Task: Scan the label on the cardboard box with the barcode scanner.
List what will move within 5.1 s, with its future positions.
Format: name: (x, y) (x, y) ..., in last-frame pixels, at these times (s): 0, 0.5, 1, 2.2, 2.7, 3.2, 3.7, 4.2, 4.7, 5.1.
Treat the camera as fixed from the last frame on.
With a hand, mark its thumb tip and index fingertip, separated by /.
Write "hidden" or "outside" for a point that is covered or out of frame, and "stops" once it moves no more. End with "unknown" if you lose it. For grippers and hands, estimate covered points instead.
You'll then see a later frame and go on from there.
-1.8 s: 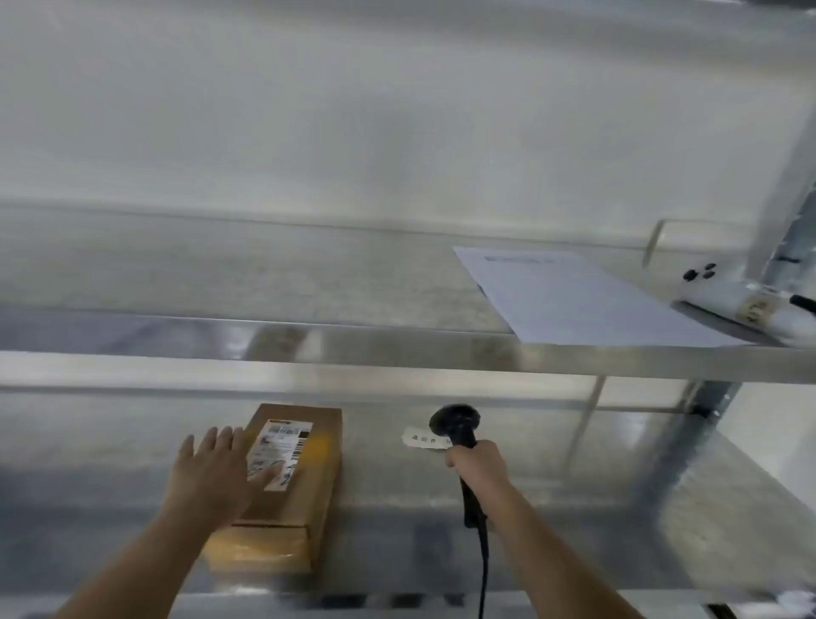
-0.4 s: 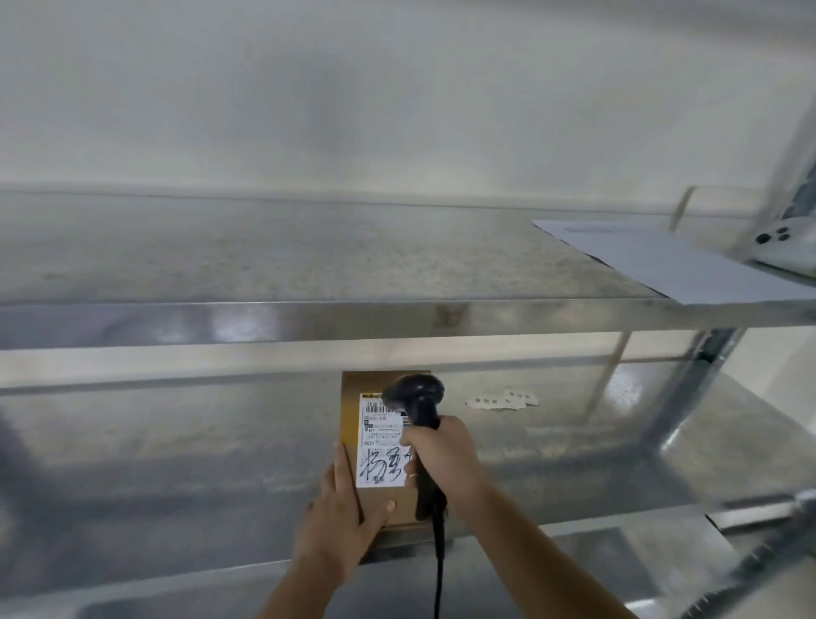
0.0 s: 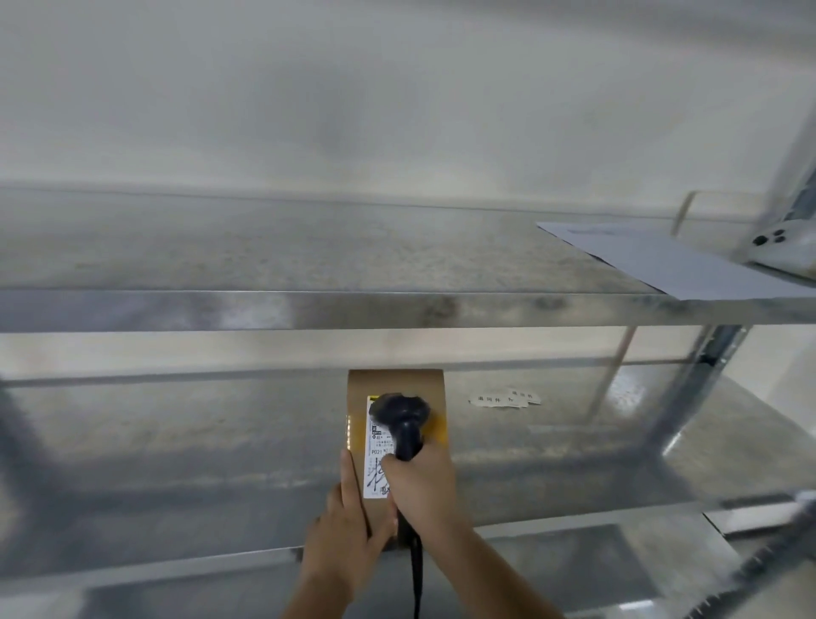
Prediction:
black barcode scanner: (405, 440) (412, 444) (413, 443) (411, 444) (412, 445) (411, 443) (411, 444) (430, 440) (420, 430) (445, 429)
left hand: (389, 504)/(339, 450) (394, 502)/(339, 447) (393, 505)/(342, 446) (391, 498)/(342, 443) (391, 500)/(340, 443) (391, 498)/(342, 442) (392, 499)/(340, 442) (398, 497)/(342, 439) (395, 494)/(341, 437) (398, 490)/(344, 431)
right hand: (387, 463)/(387, 463) (392, 471)/(397, 471) (392, 459)/(396, 455) (388, 458)/(394, 455) (389, 461)/(395, 458) (389, 455)/(395, 455) (388, 466)/(394, 469) (407, 458)/(410, 460) (397, 448)/(402, 448) (422, 449)/(424, 450)

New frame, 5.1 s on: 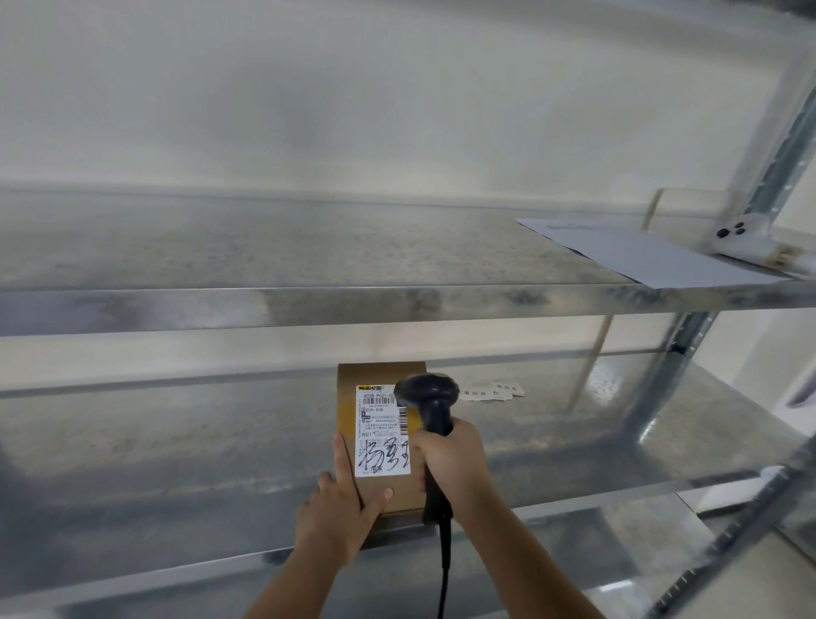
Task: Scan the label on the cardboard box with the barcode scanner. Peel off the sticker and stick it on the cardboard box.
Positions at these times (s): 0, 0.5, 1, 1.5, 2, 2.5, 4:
cardboard box with shipping label: (383, 442) (386, 440) (428, 418) (439, 416) (441, 415) (438, 415) (425, 429)
black barcode scanner: (435, 422) (529, 428) (571, 411) (579, 413) (585, 417) stops
left hand: (390, 484)/(334, 429) (390, 447)/(337, 413) (430, 427)/(385, 397) (441, 425)/(388, 398) (439, 421)/(390, 395) (439, 419)/(386, 389) (452, 377)/(470, 384)
right hand: (413, 442)/(415, 443) (512, 443)/(516, 441) (563, 420)/(569, 420) (575, 415)/(579, 420) (544, 384)/(554, 365) (490, 398)/(479, 391) (471, 387)/(460, 370)

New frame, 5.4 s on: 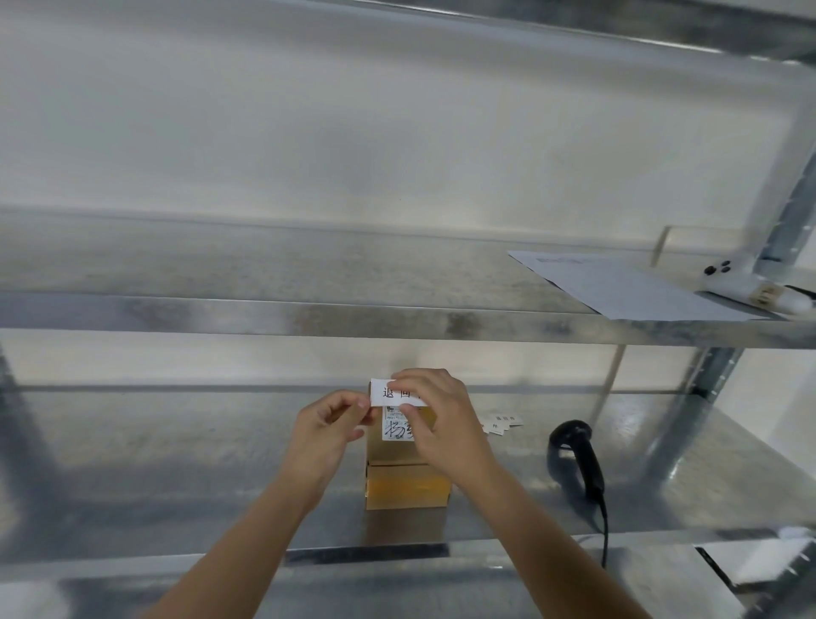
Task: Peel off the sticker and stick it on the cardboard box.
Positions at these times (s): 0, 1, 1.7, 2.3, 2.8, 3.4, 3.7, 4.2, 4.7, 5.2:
cardboard box with shipping label: (405, 451) (405, 451) (405, 451) (405, 451) (405, 451) (405, 451) (405, 451) (405, 451) (405, 451) (408, 482)
white sticker with printed characters: (395, 393) (386, 407) (424, 387) (417, 372) (411, 385) (417, 366) (415, 373) (407, 390) (408, 395) (408, 415)
white sticker backing paper: hidden hidden (344, 422) (260, 486) (295, 480) (310, 477) stops
left hand: (365, 400)/(378, 406) (372, 398)/(388, 411) (324, 423)/(335, 437) (250, 484)/(250, 506) (284, 480)/(284, 492) (356, 386)/(360, 403) (399, 384)/(400, 392) (389, 403)/(387, 403) (393, 415)/(391, 402) (392, 463)/(394, 421)
right hand: (403, 404)/(387, 385) (379, 404)/(374, 403) (454, 380)/(443, 380) (432, 375)/(427, 372) (420, 388)/(414, 389) (406, 376)/(401, 375) (401, 387)/(401, 383) (426, 396)/(427, 394) (424, 400)/(424, 395) (418, 450)/(421, 419)

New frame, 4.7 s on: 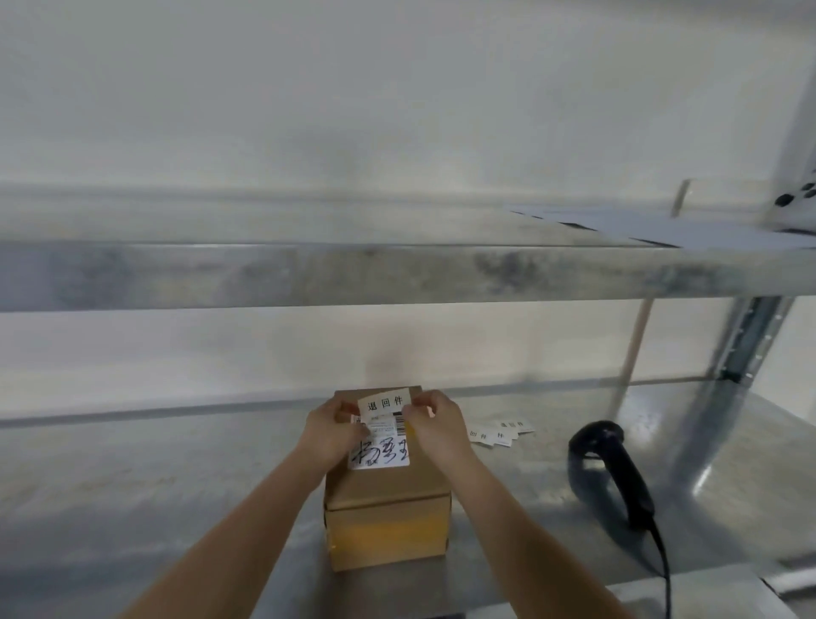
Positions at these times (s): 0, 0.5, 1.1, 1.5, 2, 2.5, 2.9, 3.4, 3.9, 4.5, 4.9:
cardboard box with shipping label: (386, 480) (389, 525) (394, 543) (392, 517) (392, 517) (392, 517) (392, 517) (392, 517) (392, 517) (392, 517) (393, 535)
white sticker with printed characters: (384, 403) (384, 431) (384, 431) (386, 430) (383, 430) (382, 433) (383, 435) (383, 437) (384, 437) (393, 431) (391, 424)
left hand: (365, 432)/(361, 415) (362, 504)/(363, 442) (366, 460)/(360, 447) (360, 426)/(354, 443) (360, 424)/(352, 442) (361, 427)/(353, 443) (362, 432)/(349, 445) (363, 431)/(349, 445) (369, 432)/(338, 432) (352, 464)/(320, 453) (400, 579)/(373, 475)
right hand: (406, 409)/(406, 402) (401, 480)/(402, 435) (405, 453)/(408, 434) (402, 427)/(413, 440) (397, 425)/(417, 436) (400, 430)/(419, 440) (402, 433)/(420, 441) (401, 434)/(416, 442) (400, 430)/(420, 432) (437, 427)/(455, 426) (383, 551)/(438, 459)

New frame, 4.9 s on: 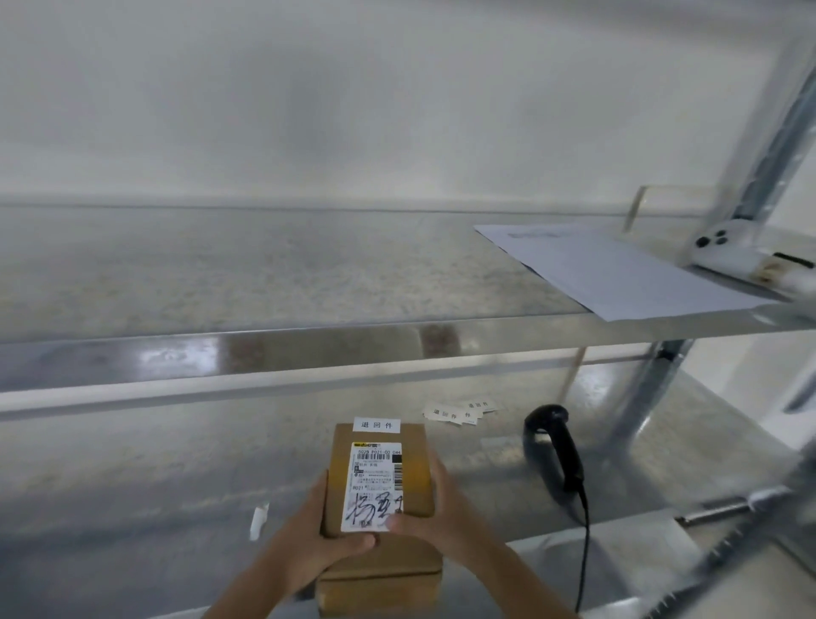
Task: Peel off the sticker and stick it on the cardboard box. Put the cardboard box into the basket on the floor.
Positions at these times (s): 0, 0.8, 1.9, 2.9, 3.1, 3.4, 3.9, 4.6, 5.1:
cardboard box with shipping label: (379, 513) (382, 506) hidden hidden hidden hidden hidden outside outside
white sticker with printed characters: (376, 425) (379, 413) hidden hidden hidden hidden hidden outside outside
left hand: (385, 548)/(362, 469) outside/(347, 464) unknown
right hand: (372, 529)/(415, 450) (377, 610)/(425, 442) unknown

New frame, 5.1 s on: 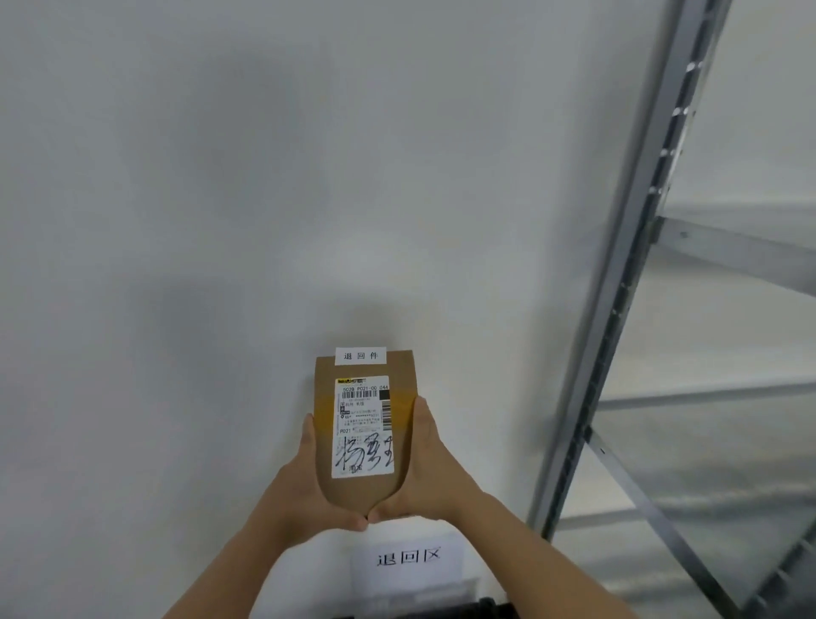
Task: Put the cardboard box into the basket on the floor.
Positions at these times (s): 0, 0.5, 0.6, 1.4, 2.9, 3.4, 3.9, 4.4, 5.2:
cardboard box with shipping label: (365, 434) (365, 608) outside outside outside outside outside outside outside
white sticker with printed characters: (361, 356) (366, 528) (367, 549) outside outside outside outside outside outside
left hand: (377, 531)/(324, 407) outside/(332, 563) outside/(330, 585) outside unknown
right hand: (360, 513)/(408, 394) outside/(405, 553) outside/(406, 571) outside outside outside outside outside outside

